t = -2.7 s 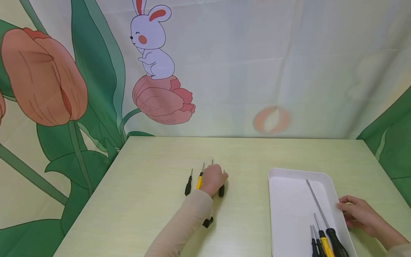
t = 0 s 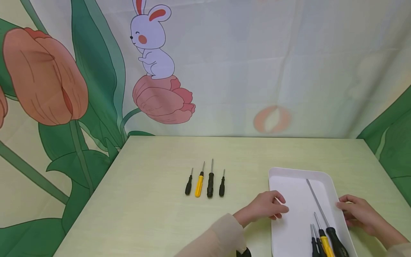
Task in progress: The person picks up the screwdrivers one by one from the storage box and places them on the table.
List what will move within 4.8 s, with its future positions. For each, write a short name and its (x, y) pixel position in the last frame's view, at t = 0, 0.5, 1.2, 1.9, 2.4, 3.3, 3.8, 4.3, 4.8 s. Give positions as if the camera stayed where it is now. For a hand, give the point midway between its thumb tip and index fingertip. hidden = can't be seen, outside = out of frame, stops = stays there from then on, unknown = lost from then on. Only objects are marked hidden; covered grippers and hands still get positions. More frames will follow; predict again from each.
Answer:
small black screwdriver: (314, 246) (314, 246) (314, 246) (314, 246) (315, 251) (312, 244) (310, 244) (308, 242) (306, 234)
left hand: (273, 199) (284, 209) (295, 223) (296, 226) (298, 228) (297, 233) (295, 233) (293, 225) (291, 216)

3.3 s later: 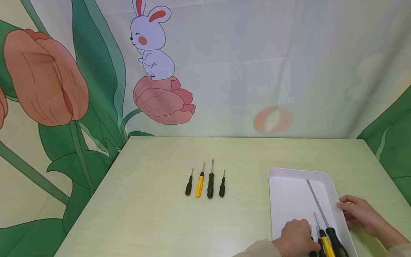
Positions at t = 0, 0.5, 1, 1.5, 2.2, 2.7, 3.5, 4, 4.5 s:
small black screwdriver: (312, 244) (310, 245) (308, 243) (306, 234) (300, 218) (290, 207) (270, 195) (256, 189) (246, 185)
left hand: (297, 234) (295, 234) (293, 225) (291, 216) (285, 201) (279, 193) (260, 182) (248, 177) (240, 173)

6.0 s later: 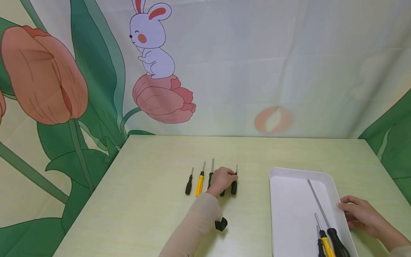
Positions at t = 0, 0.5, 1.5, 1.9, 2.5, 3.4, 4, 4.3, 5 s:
left hand: (229, 171) (228, 173) (228, 176) (228, 175) (228, 172) (247, 184) (262, 193) (270, 199) (288, 213)

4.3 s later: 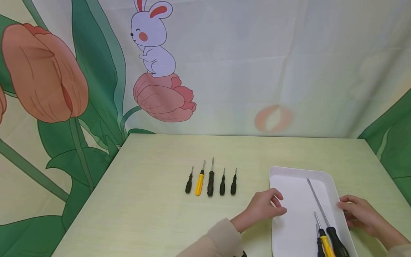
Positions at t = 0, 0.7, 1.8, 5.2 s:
left hand: (270, 197) (288, 212) (299, 228) (299, 239)

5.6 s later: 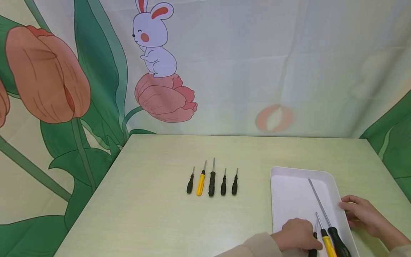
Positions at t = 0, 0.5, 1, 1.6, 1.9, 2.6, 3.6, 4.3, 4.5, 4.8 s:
small black screwdriver: (314, 241) (309, 234) (307, 222) (298, 206) (291, 199) (280, 191) (259, 182) (250, 181) stops
left hand: (298, 233) (293, 223) (291, 210) (284, 196) (279, 190) (269, 183) (250, 175) (242, 175) (240, 175) (238, 175)

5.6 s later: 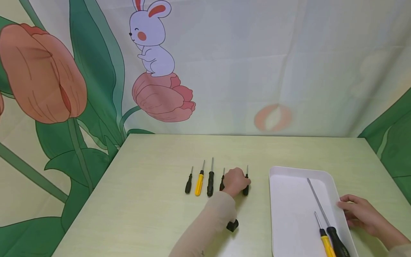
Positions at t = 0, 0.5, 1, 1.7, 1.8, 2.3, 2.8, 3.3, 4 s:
left hand: (236, 175) (237, 177) (236, 175) (237, 172) (239, 172) (250, 172) (264, 179) (278, 193) (290, 207)

